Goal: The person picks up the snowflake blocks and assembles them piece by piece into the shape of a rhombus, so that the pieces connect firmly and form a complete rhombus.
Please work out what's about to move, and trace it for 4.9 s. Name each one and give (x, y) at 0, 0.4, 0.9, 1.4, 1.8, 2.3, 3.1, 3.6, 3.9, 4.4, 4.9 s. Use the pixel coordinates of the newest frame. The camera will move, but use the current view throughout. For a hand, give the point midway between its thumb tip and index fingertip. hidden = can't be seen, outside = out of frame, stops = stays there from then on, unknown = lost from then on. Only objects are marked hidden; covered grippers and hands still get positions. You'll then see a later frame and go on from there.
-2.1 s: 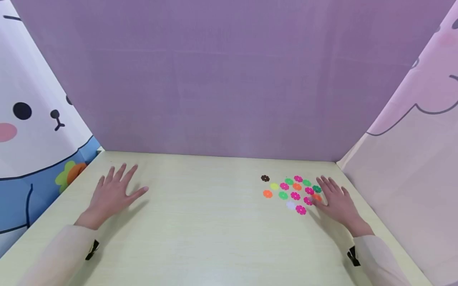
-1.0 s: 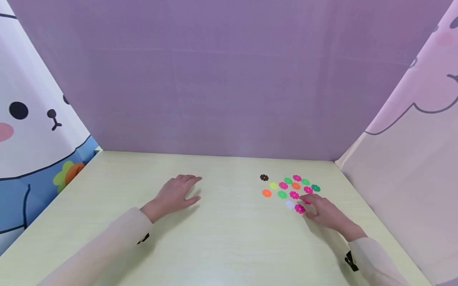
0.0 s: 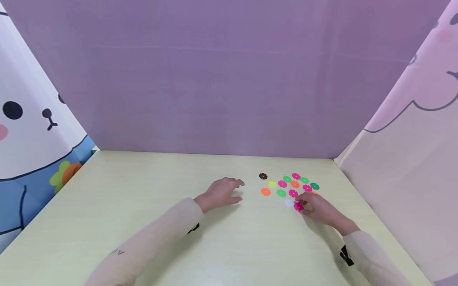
orange snowflake block: (266, 191) (266, 191) (266, 191) (266, 191) (266, 191) (267, 193) (266, 193) (263, 189) (256, 185) (243, 184) (229, 184)
pink snowflake block: (298, 207) (298, 207) (298, 207) (298, 207) (298, 207) (299, 206) (301, 202) (301, 200) (299, 196) (284, 192) (264, 189)
left hand: (242, 193) (253, 192) (261, 188) (265, 189) (266, 192) (267, 192) (265, 193) (262, 189) (256, 186) (241, 185) (228, 186)
right hand: (298, 208) (297, 209) (297, 209) (297, 210) (297, 210) (297, 209) (299, 204) (300, 200) (298, 195) (283, 190) (263, 186)

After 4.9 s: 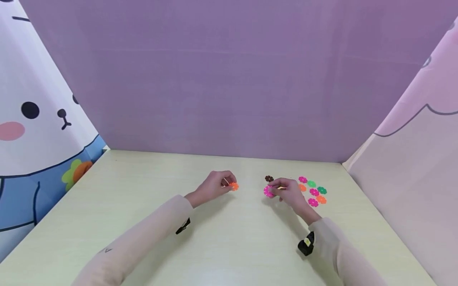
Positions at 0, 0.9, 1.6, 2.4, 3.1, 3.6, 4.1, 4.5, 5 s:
orange snowflake block: (234, 186) (227, 188) (225, 187) (223, 187) (222, 187) (222, 189) (220, 189) stops
pink snowflake block: (269, 191) (241, 187) (233, 187) (231, 187) (229, 188) (230, 190) (227, 189) stops
left hand: (233, 187) (226, 189) (224, 188) (222, 188) (222, 188) (222, 191) (219, 191) stops
right hand: (269, 188) (240, 183) (233, 183) (230, 184) (229, 185) (229, 186) (241, 184) (258, 179) (268, 178)

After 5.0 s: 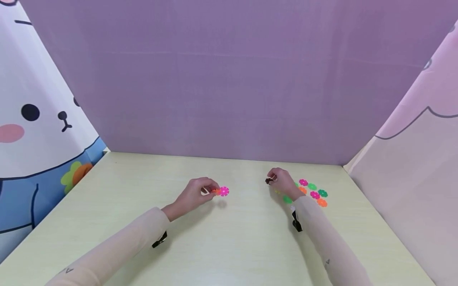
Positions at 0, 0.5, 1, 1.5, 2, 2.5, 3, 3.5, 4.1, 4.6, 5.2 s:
dark brown snowflake block: (269, 181) (269, 180) (270, 181) (270, 180) (263, 179) (252, 186) (239, 188) (232, 189) stops
right hand: (268, 180) (267, 182) (269, 181) (270, 179) (264, 178) (253, 185) (241, 186) (233, 188) stops

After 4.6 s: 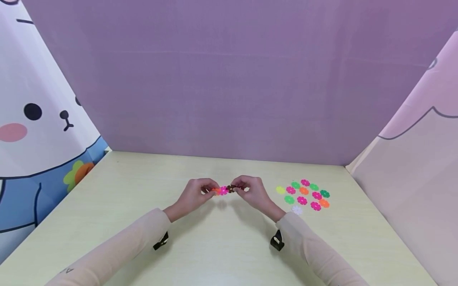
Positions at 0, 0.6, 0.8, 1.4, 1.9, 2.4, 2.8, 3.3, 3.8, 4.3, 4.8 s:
right hand: (231, 188) (232, 188) (232, 188) (232, 188) (231, 189) (231, 189) (230, 189) (242, 188) (268, 187) (279, 189) (279, 191)

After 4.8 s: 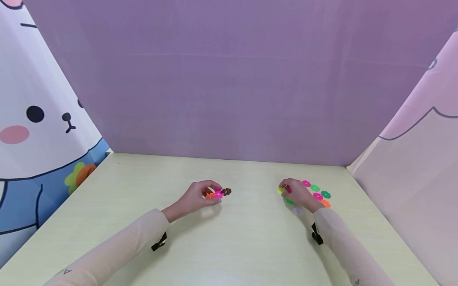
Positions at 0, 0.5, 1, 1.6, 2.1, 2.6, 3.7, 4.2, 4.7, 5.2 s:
yellow snowflake block: (281, 191) (281, 189) (279, 189) (263, 188) (246, 189) (236, 188) (233, 190) stops
right hand: (280, 192) (280, 191) (279, 187) (264, 186) (247, 187) (239, 187) (234, 188) stops

